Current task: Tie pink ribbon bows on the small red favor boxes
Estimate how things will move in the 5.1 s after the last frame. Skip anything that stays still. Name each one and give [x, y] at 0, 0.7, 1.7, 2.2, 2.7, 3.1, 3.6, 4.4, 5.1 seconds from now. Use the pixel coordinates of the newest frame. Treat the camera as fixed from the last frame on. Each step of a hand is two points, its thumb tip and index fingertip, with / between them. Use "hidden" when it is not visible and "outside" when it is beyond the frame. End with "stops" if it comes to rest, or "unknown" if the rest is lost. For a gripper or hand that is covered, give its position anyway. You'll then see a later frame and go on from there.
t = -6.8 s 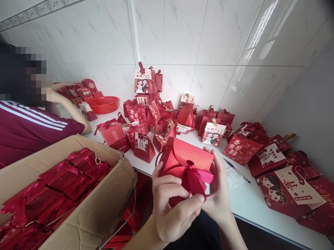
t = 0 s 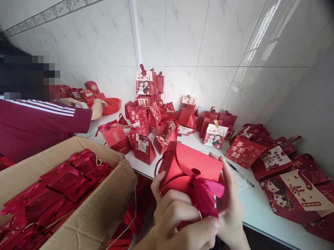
red favor box with pink ribbon bow: [192, 177] [191, 178] [191, 177] [191, 177] [192, 177] [192, 178] [192, 179] [192, 179] [196, 169]
left hand: [202, 203]/[208, 218] [206, 209]/[210, 221] [209, 207]/[215, 219] [208, 211]/[214, 219] [204, 214]/[221, 218] [206, 216]/[223, 220] [206, 216]/[216, 222] [208, 220]/[222, 227] [177, 204]/[165, 160]
right hand: [191, 199]/[223, 159] [191, 199]/[222, 160] [191, 198]/[222, 159] [192, 198]/[222, 159] [192, 198]/[223, 159] [193, 199]/[225, 160] [195, 199]/[225, 160] [195, 197]/[224, 161] [205, 191]/[219, 151]

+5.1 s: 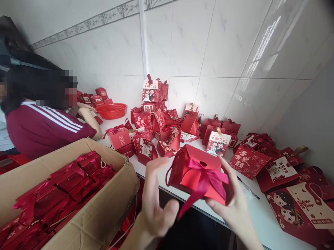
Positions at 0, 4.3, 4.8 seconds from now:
right hand: [205, 195]/[220, 157] [173, 194]/[174, 187] [174, 195]/[174, 187]

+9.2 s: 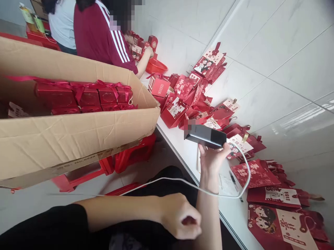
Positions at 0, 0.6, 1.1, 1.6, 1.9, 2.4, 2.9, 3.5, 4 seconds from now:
dark gray power bank: [206, 136] [209, 179] [210, 178] [181, 172] [167, 162] [157, 158] [158, 159] [159, 158] [152, 158]
white charging cable: [219, 195] [246, 207] [274, 199] [219, 175] [197, 164] [187, 163] [188, 164] [188, 163] [182, 158]
left hand: [188, 225]/[182, 225] [203, 162]/[205, 172] [209, 172]/[216, 163] [177, 152]/[194, 180] [164, 147]/[177, 169] [156, 146]/[169, 161] [157, 147]/[169, 160] [157, 147]/[169, 161] [152, 150]/[159, 159]
right hand: [224, 141]/[214, 135] [227, 173]/[209, 168] unknown

